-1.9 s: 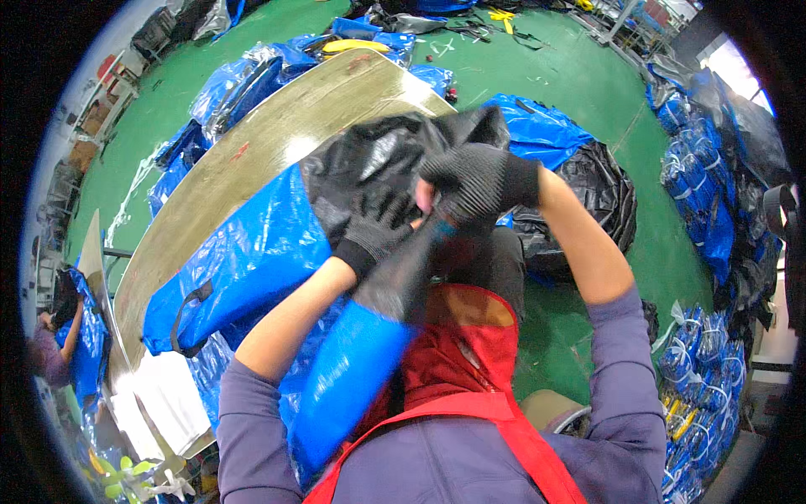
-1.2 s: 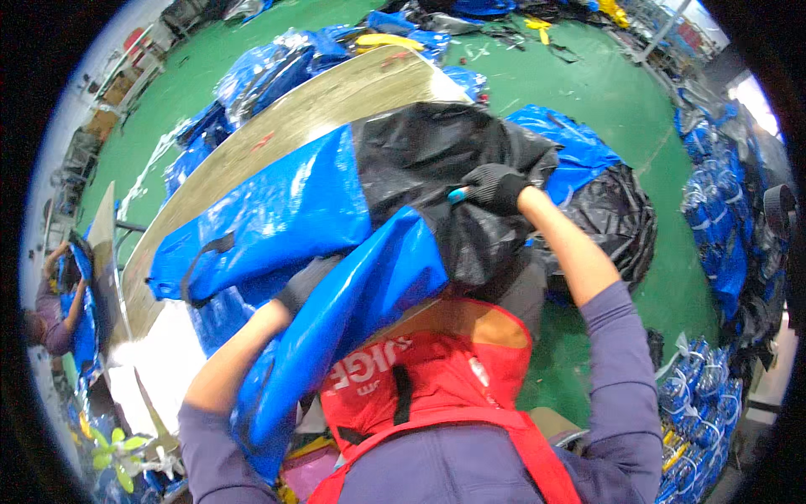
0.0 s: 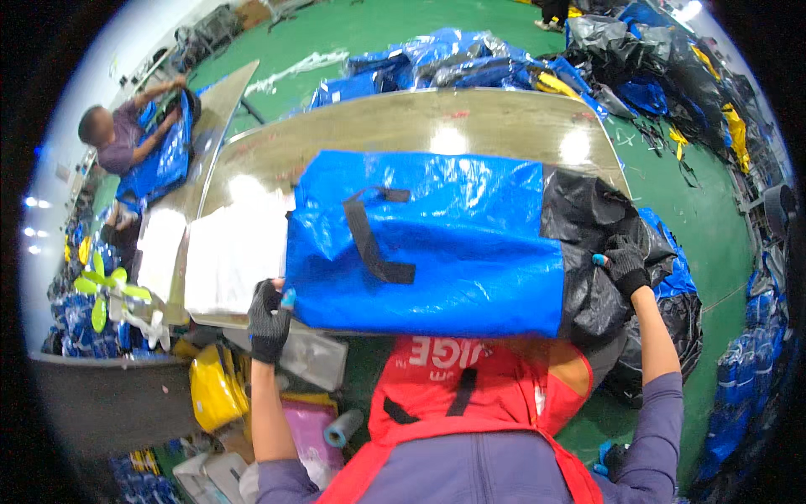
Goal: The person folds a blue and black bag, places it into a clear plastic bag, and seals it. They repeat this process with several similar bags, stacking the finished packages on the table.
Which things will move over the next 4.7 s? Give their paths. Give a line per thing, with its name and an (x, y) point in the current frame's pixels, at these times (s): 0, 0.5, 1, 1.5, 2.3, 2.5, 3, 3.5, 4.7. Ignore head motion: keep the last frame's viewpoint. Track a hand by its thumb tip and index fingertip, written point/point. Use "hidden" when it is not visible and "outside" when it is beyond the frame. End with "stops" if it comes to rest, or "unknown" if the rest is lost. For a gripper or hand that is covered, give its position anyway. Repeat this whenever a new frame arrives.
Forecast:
blue and black tarp bag: (460, 246) (476, 243) (488, 255) (501, 249) (489, 270) (474, 268) (483, 265) (498, 259) (487, 272)
left hand: (291, 295)/(282, 284) (304, 212)/(299, 211) (351, 234)/(358, 192) (540, 263)/(561, 232) (423, 292)/(439, 284) (277, 278)/(301, 276) (325, 263)/(310, 259) (444, 269)/(446, 234) (494, 336)/(506, 334)
right hand: (595, 258)/(607, 259) (596, 262)/(603, 260) (590, 263)/(603, 264) (585, 257)/(606, 235) (563, 236)/(571, 231) (572, 230)/(581, 230) (592, 232)/(604, 244) (584, 235)/(596, 242) (512, 297)/(513, 259)

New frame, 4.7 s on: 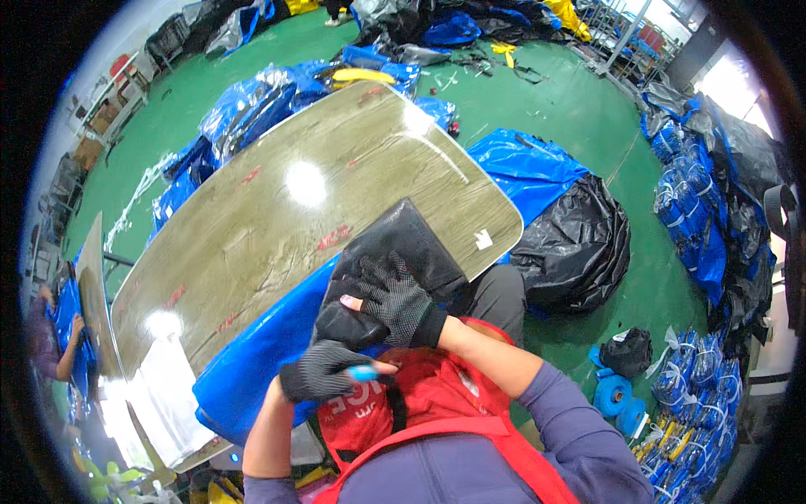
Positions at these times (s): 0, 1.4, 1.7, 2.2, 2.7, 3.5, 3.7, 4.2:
blue and black tarp bag: (327, 315) (377, 267) (375, 264) (371, 268) (388, 277) (368, 358) (361, 381) (379, 357)
left hand: (369, 366)/(384, 354) (405, 328)/(416, 284) (429, 327)/(450, 300) (439, 337)/(460, 317) (388, 240)/(394, 210) (348, 369)/(331, 339) (353, 344)/(340, 305) (183, 388)/(180, 387)
right hand: (367, 319)/(343, 288) (364, 323)/(345, 305) (377, 309)/(355, 299) (383, 262)/(368, 233) (422, 322)/(401, 294) (393, 351)/(377, 308) (393, 365)/(381, 334) (418, 349)/(411, 320)

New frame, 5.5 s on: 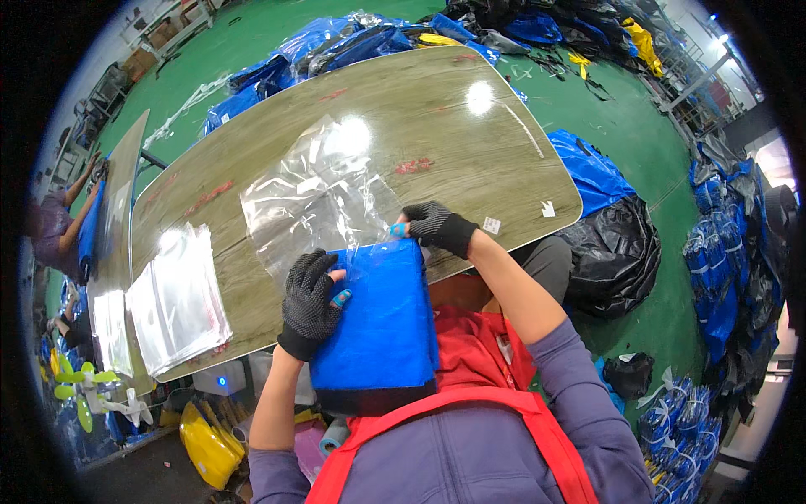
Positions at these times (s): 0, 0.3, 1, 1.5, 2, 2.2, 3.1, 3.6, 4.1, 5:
blue and black tarp bag: (374, 325) (373, 322) (374, 326) (384, 315) (423, 325) (422, 321) (437, 320) (431, 317) (451, 328) (439, 337)
clear plastic bag: (321, 208) (336, 211) (368, 215) (358, 217) (419, 223) (430, 222) (442, 230) (441, 228) (470, 247) (444, 304)
bunch of clear plastic bags: (315, 199) (331, 197) (366, 196) (345, 199) (336, 239) stops
left hand: (345, 290)/(340, 275) (312, 285)/(297, 265) (324, 299)/(309, 279) (310, 261)/(304, 242) (384, 339)/(373, 308) (376, 331)/(377, 307) (386, 338)/(384, 311) (407, 359)/(400, 326) (405, 352)/(396, 303) (368, 343)/(363, 337)
right hand: (395, 229)/(401, 235) (413, 249)/(412, 251) (419, 276)/(423, 246) (445, 318)/(439, 280) (476, 329)/(472, 300) (465, 342)/(461, 306) (485, 313)/(476, 296) (483, 377)/(476, 335) (498, 347)/(485, 304) (484, 339)/(471, 318)

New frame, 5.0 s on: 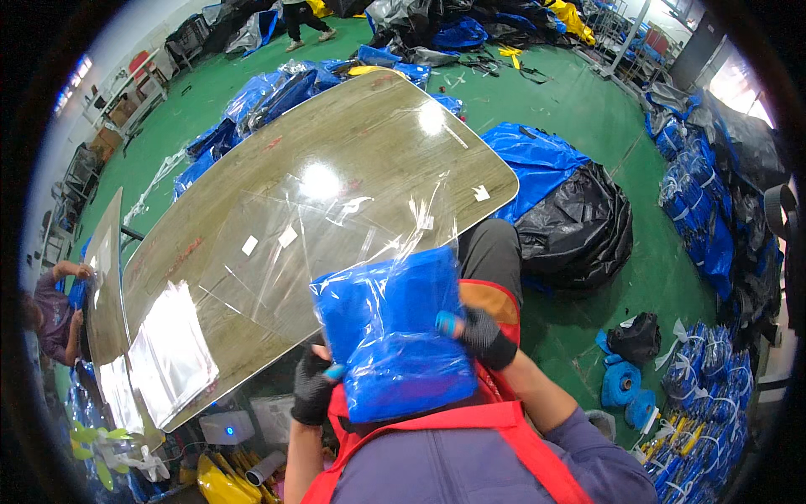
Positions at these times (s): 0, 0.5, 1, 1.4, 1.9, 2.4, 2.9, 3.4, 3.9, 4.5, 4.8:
blue and black tarp bag: (395, 338) (393, 337) (382, 341) (407, 330) (377, 288) (389, 320) (391, 317) (385, 321) (391, 326) stops
clear plastic bag: (388, 302) (386, 316) (380, 329) (407, 337) (381, 312) (391, 332) (393, 333) (388, 334) (392, 339) stops
left hand: (329, 355)/(326, 351) (332, 350)/(335, 329) (342, 358)/(349, 353) (345, 339)/(337, 306) (319, 296)/(280, 239) (311, 308)/(311, 304) (325, 301)/(325, 304) (316, 302)/(315, 307) (318, 319)/(311, 292) (322, 300)/(324, 302) (326, 295)/(320, 276)
right hand: (438, 329)/(428, 314) (436, 320)/(425, 303) (422, 341)/(417, 329) (449, 220)/(418, 222) (418, 280)/(428, 203) (444, 279)/(439, 243) (434, 282)/(434, 248) (428, 269)/(419, 242) (434, 283)/(425, 260) (432, 259)/(425, 245) (414, 263)/(409, 246)

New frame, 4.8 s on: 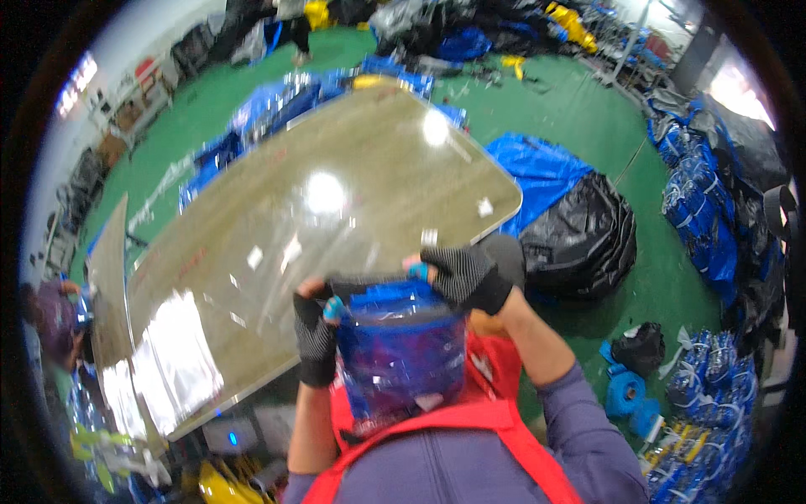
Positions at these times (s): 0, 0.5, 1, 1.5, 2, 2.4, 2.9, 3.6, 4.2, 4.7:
blue and black tarp bag: (397, 343) (388, 343) (392, 331) (428, 300) (366, 336) (371, 328) (360, 321) (348, 311) (356, 300) (377, 314)
clear plastic bag: (398, 350) (389, 350) (392, 337) (427, 282) (362, 321) (367, 314) (354, 304) (344, 297) (356, 298) (377, 311)
left hand: (330, 309)/(324, 291) (364, 311)/(346, 281) (324, 302)/(327, 299) (393, 230)/(364, 166) (320, 301)/(319, 287) (298, 272)/(302, 263) (285, 242)/(302, 238) (283, 252)/(298, 248) (289, 331)/(301, 318) (334, 295)/(313, 269)
right hand: (417, 279)/(412, 261) (398, 295)/(399, 264) (440, 269)/(434, 259) (389, 186)/(369, 195) (402, 238)/(399, 243) (406, 223)/(400, 229) (353, 212)/(342, 199) (389, 133)/(397, 136) (443, 275)/(414, 265) (406, 258)/(410, 249)

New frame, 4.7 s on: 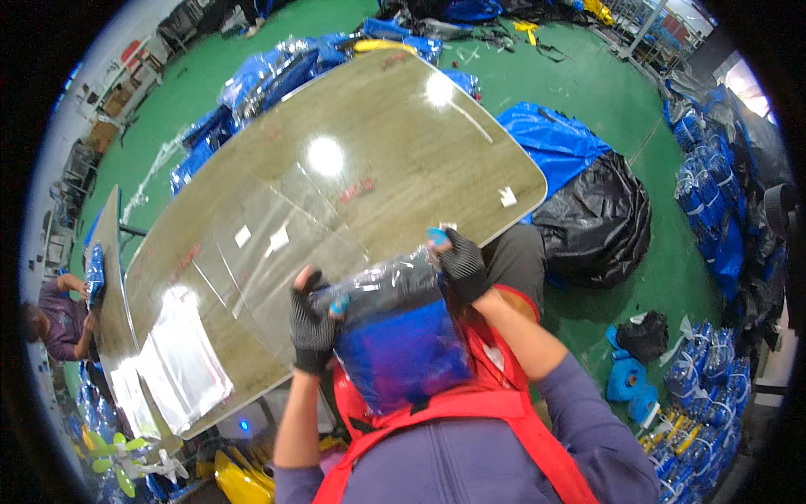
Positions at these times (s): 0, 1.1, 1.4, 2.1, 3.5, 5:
blue and black tarp bag: (397, 334) (410, 30) (410, 30) hidden hidden hidden
clear plastic bag: (397, 330) (410, 30) (410, 30) hidden hidden hidden
blue and black tarp bag: (582, 183) (582, 183) (582, 183) (582, 183) (582, 183) (527, 70)
left hand: (345, 299)/(319, 268) (481, 263)/(481, 267) (484, 279)/(482, 250) (493, 288)/(497, 270) (506, 295)/(502, 279) (264, 261)/(245, 249)
right hand: (422, 252)/(425, 240) (475, 329)/(475, 266) (476, 342)/(493, 255) (475, 337)/(512, 254) (518, 268)/(498, 234) (605, 129)/(591, 104)

